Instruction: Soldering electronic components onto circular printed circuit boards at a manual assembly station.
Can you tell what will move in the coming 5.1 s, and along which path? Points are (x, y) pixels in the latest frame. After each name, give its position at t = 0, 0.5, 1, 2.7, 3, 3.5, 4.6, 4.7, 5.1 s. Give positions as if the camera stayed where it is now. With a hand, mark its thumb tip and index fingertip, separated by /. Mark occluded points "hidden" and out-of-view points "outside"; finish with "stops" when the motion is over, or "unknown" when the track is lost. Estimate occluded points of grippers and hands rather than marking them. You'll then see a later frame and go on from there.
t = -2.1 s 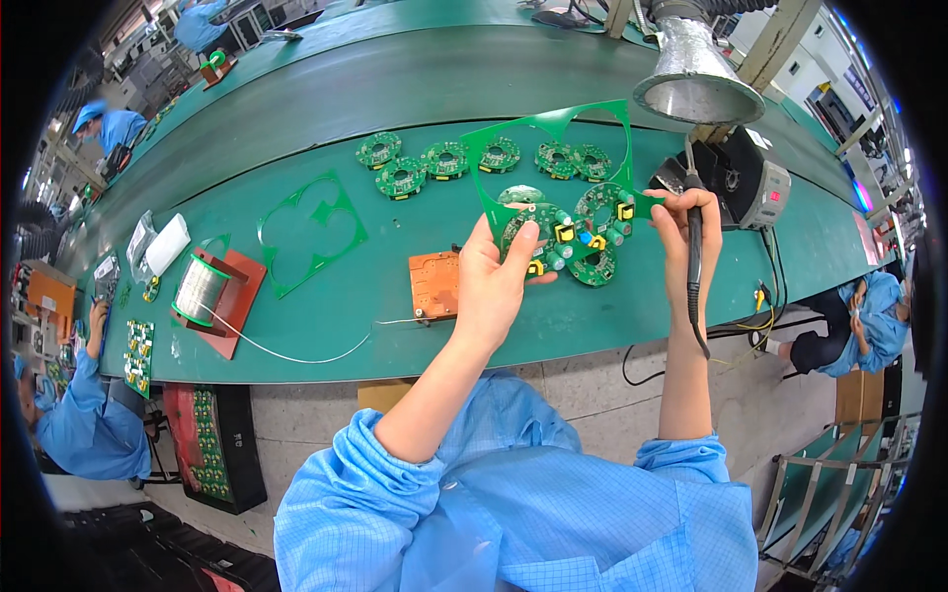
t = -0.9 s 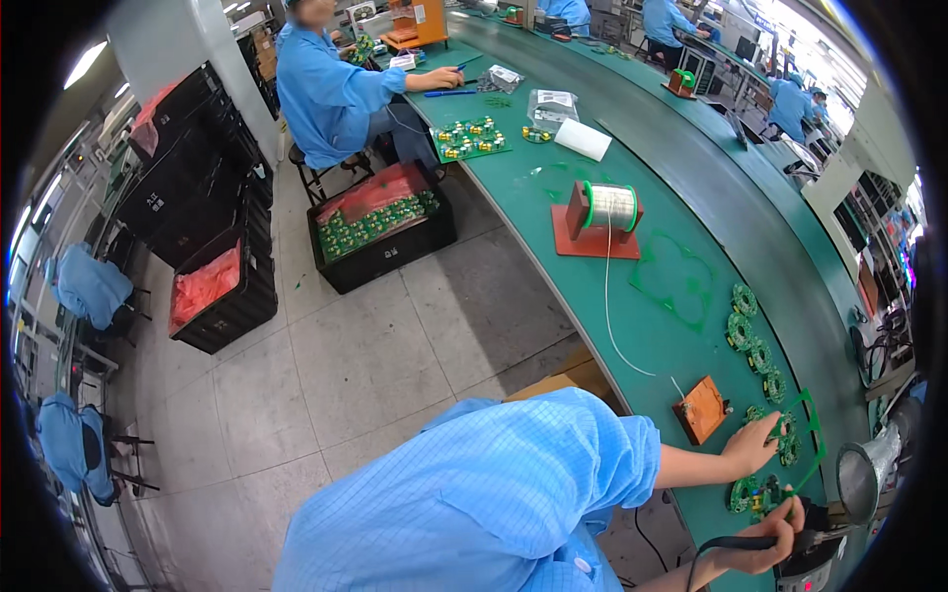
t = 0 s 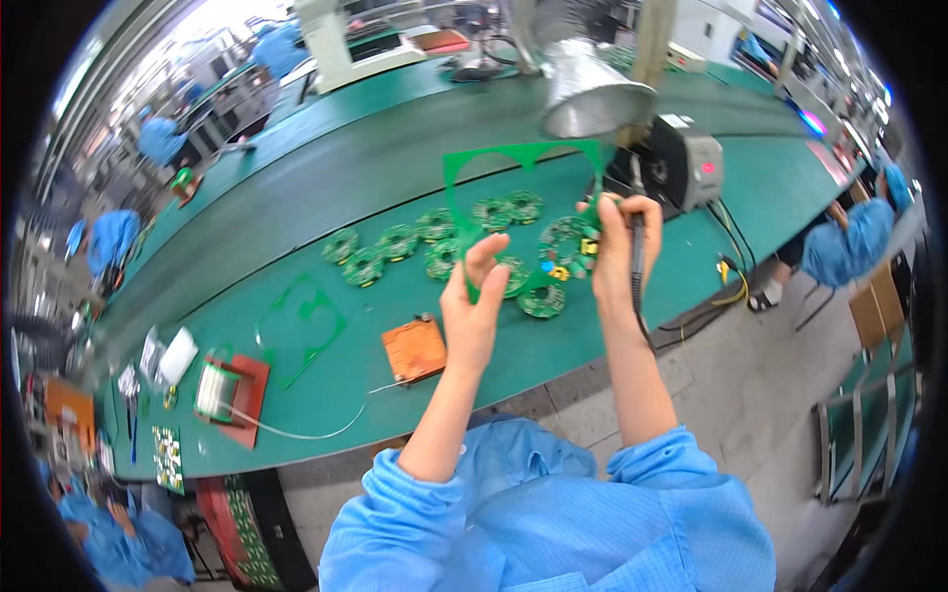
black-handled soldering iron: (637, 229) (591, 256) (584, 260) (652, 241) (672, 264) (729, 251) (408, 249) (463, 235) (611, 263)
green PCB panel frame: (521, 178) (459, 222) (457, 216) (666, 229) (648, 338) (747, 321) hidden hidden hidden
round green circuit board: (570, 246) (519, 286) (506, 297) (586, 345) (541, 258) (554, 275) (547, 282) (547, 282) (566, 266)
left hand: (498, 269)/(492, 240) (464, 296)/(455, 270) (447, 291)/(439, 269) (577, 312)/(580, 300) (528, 243)/(534, 228) (567, 315)/(543, 264) (326, 408)/(334, 396) (336, 405)/(343, 393) (395, 365)/(391, 347)
right hand: (603, 202)/(621, 208) (543, 250)/(572, 249) (528, 266)/(561, 269) (662, 251)/(651, 241) (688, 289)/(691, 274) (750, 276)/(751, 270) (389, 266)/(387, 255) (441, 255)/(440, 246) (591, 286)/(594, 268)

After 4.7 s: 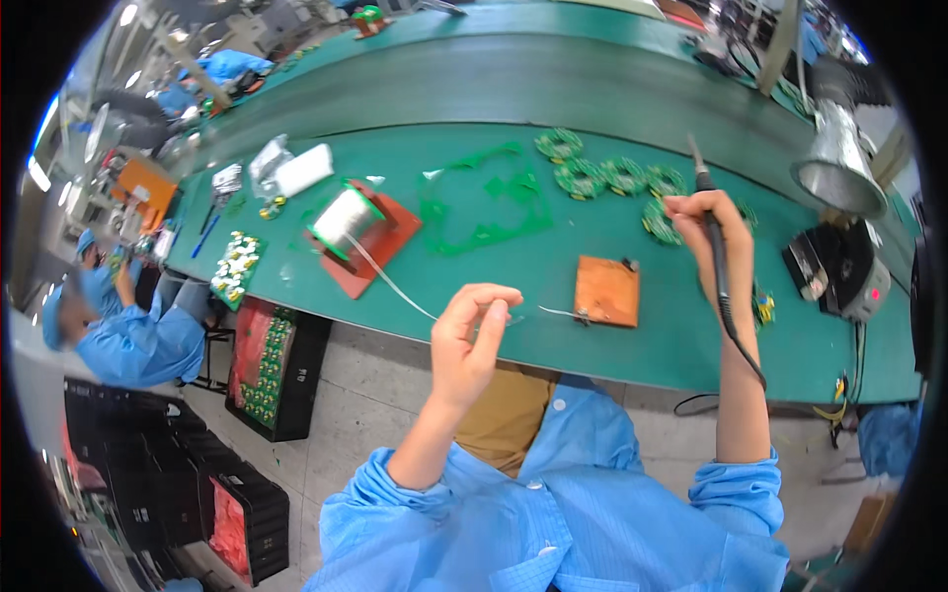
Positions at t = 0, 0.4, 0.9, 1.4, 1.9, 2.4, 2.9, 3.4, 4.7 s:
black-handled soldering iron: (709, 215) (786, 321) (785, 293) (785, 301) (755, 283) (685, 267) (660, 287) (665, 284) (668, 290)
round green circuit board: (662, 222) (662, 222) (662, 222) (666, 223) (628, 238) (622, 273) (605, 288) stops
round green circuit board: (760, 305) (758, 299) (763, 269) (755, 274) stops
left hand: (501, 304)/(513, 296) (580, 295)/(587, 276) (556, 232)/(559, 220) (656, 242)/(657, 219) (598, 198)/(627, 225) (549, 325)/(549, 310) (578, 289)/(573, 249) (581, 293)/(585, 264) (585, 295)/(589, 263)
right hand: (678, 218)/(683, 209) (759, 328)/(772, 316) (768, 298)/(776, 287) (769, 296)/(773, 292) (724, 289)/(734, 276) (640, 287)/(660, 265) (621, 310)/(636, 292) (624, 310)/(640, 286) (629, 313)/(641, 290)

